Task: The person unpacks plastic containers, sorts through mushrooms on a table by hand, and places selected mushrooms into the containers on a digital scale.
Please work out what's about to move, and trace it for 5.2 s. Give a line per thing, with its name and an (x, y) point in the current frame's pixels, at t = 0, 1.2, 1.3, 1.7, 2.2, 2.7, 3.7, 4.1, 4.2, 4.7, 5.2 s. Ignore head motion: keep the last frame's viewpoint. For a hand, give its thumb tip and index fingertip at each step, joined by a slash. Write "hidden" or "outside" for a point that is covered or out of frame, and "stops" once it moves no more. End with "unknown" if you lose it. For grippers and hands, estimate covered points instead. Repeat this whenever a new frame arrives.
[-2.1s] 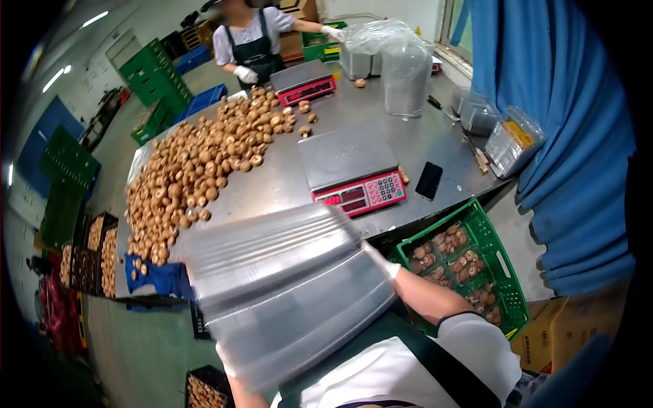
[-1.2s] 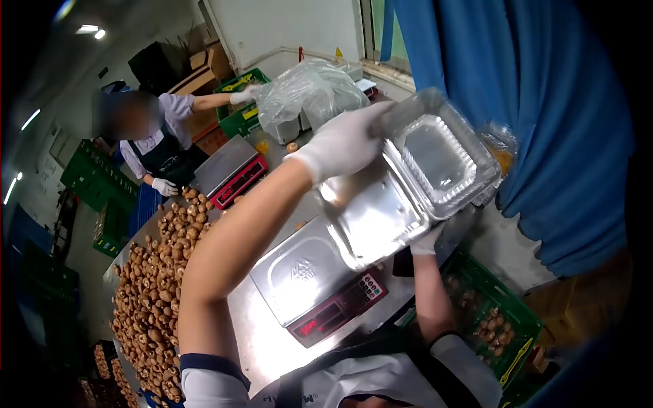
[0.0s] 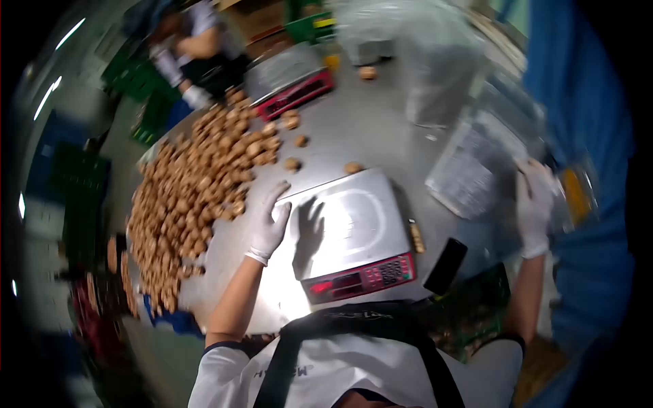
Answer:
stack of clear plastic containers: (488, 148) (454, 163) stops
clear plastic clamshell container: hidden (379, 207) (347, 211) hidden hidden hidden hidden (358, 222) stops
heap of brown mushrooms: (194, 184) (194, 184) (194, 184) (198, 209) (208, 214) (227, 221) (243, 215) (251, 227) (249, 229) (230, 233) (222, 233)
left hand: (289, 208)/(287, 190) (200, 307)/(198, 303) (189, 302)/(186, 298) (147, 261)/(140, 261) (145, 231)/(143, 233) (160, 226)/(156, 224) (162, 242)/(153, 240) (195, 239)/(188, 231) (195, 241)/(187, 233) (191, 273)/(184, 263) (249, 296)/(242, 279)
right hand: (527, 178)/(527, 163) (339, 277)/(333, 261) (285, 267)/(276, 250) (157, 223)/(150, 213) (155, 216)/(158, 206) (171, 223)/(169, 214) (218, 157)/(219, 150) (220, 186)/(217, 172) (218, 194)/(217, 183) (235, 246)/(228, 226) (270, 299)/(262, 282)

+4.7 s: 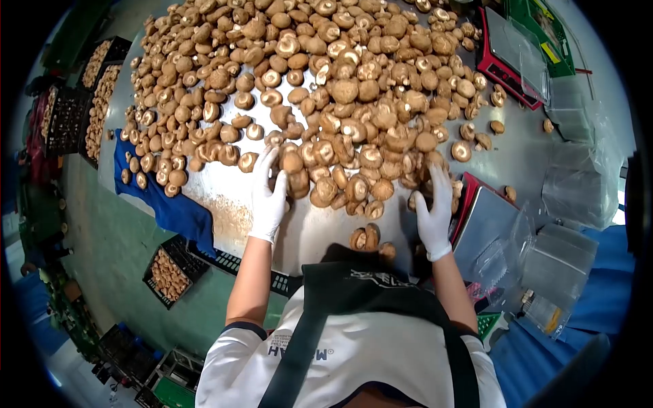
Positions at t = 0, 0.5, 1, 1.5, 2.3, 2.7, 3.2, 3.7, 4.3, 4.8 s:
handful of brown mushrooms: (370, 242) (381, 247) (351, 247) (368, 250) (348, 241) (312, 247) (339, 252) (290, 246) (294, 188) (282, 197)
left hand: (283, 175)/(278, 151) (369, 255)/(378, 232) (361, 261)/(355, 235) (361, 239)/(363, 221) (343, 235)/(347, 221) (306, 245)/(315, 235) (333, 233)/(350, 235) (262, 235)/(292, 234) (300, 204)/(293, 180) (281, 204)/(280, 188)
right hand: (417, 197)/(430, 169) (387, 265)/(391, 243) (365, 224)/(380, 202) (371, 262)/(370, 234) (352, 249)/(353, 221) (320, 193)/(319, 171) (348, 259)/(344, 246) (325, 213)/(320, 195) (389, 206)/(373, 189) (337, 190)/(337, 168)

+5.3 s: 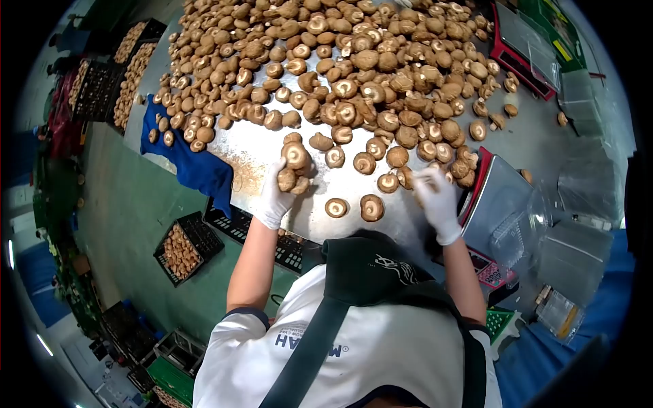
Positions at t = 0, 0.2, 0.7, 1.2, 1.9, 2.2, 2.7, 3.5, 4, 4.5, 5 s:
handful of brown mushrooms: (294, 169) (295, 178) (343, 202) (341, 203) (535, 248) (530, 235) (517, 258) (515, 234) stops
pair of brown mushrooms: hidden (394, 178) (402, 208) (409, 177) (546, 269) (543, 270) (529, 261) (527, 251) stops
handful of brown mushrooms: hidden hidden hidden hidden hidden hidden hidden (378, 206) (380, 193) (371, 201) (366, 213)
left hand: (283, 157)/(299, 152) (283, 169)/(300, 164) (337, 191)/(356, 190) (339, 193)/(352, 191) (546, 244)/(547, 239) (545, 235)/(544, 229) (514, 269)/(535, 254) (379, 203)/(384, 192) (374, 172)/(386, 182) (373, 178)/(386, 177) (368, 192)/(384, 200)
right hand: (416, 182)/(413, 174) (387, 192)/(386, 177) (405, 203)/(402, 188) (410, 176)/(414, 161) (559, 273)/(557, 260) (556, 276)/(554, 259) (535, 262)/(542, 253) (438, 176)/(443, 167) (437, 157)/(443, 148) (416, 157)/(424, 144) (393, 159)/(395, 148)

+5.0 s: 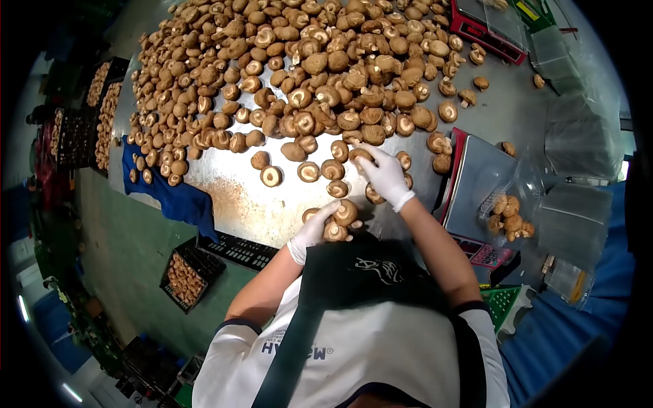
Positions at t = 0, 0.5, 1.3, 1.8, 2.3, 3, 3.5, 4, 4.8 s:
handful of brown mushrooms: (340, 220) (352, 202) (513, 232) (496, 219) stops
small bunch of brown mushrooms: hidden hidden hidden hidden hidden hidden (506, 175) (485, 205) (433, 257)
left hand: (338, 200)/(356, 204) (337, 189)/(359, 190) (509, 252)/(539, 216) (500, 250)/(529, 207) (471, 218)/(485, 177) (495, 232)/(515, 212) (509, 183)/(505, 169) (485, 206)/(487, 194) (439, 235)/(449, 244)
right hand: (359, 160)/(360, 148) (389, 188)/(373, 173) (510, 254)/(530, 244) (537, 246)/(548, 237) (542, 249)/(547, 240) (517, 234)/(527, 217) (525, 237)/(533, 219) (527, 240)/(536, 226) (505, 218)/(507, 205)

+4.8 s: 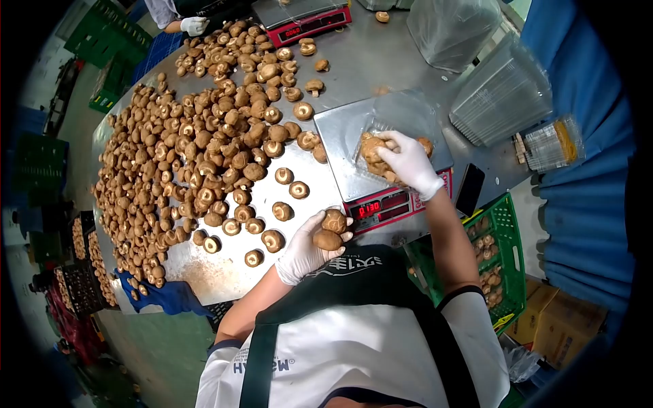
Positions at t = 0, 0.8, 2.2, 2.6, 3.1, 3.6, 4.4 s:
small bunch of brown mushrooms: (331, 231) (296, 246) (255, 228) (267, 245) (263, 245) (213, 276) hidden
large brown mushrooms: hidden hidden hidden hidden hidden (252, 228) (254, 212)
left hand: (320, 210)/(341, 211) (284, 226)/(298, 223) (239, 227)/(256, 214) (248, 233)/(270, 225) (269, 255)/(250, 229) (198, 275)/(211, 261) (218, 219)/(203, 216)
right hand: (380, 150)/(378, 139) (421, 138)/(420, 122) (264, 237)/(233, 206) (271, 242)/(265, 226) (275, 232)/(266, 225) (256, 289)/(245, 284) (281, 208)/(276, 201)

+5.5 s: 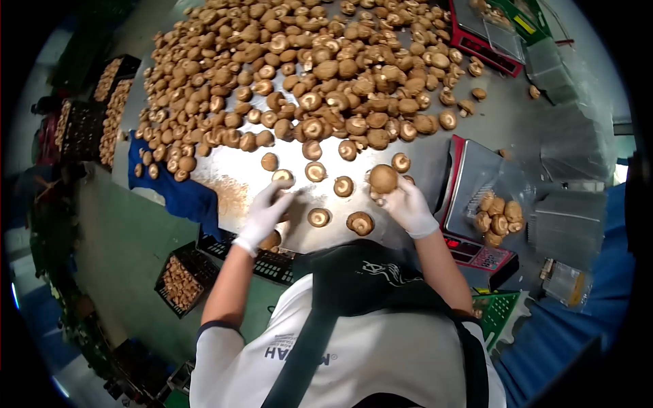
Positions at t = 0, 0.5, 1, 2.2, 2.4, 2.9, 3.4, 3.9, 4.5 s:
large brown mushrooms: (383, 180) (399, 221) (430, 240) (516, 238) (516, 238) (516, 238) (517, 235) (511, 232) (511, 232)
left hand: (289, 198)/(291, 190) (387, 196)/(402, 198) (430, 229)/(436, 215) (473, 208)/(482, 178) (431, 190)/(430, 164) (475, 201)/(482, 177) (518, 224)/(528, 204) (304, 254)/(295, 226) (357, 143)/(354, 119)
right hand: (393, 175)/(376, 171) (413, 217)/(408, 205) (434, 247)/(446, 223) (527, 249)/(531, 240) (531, 264)/(532, 252) (531, 267)/(534, 256) (516, 245)/(534, 233) (495, 206)/(506, 188) (377, 168)/(385, 145)

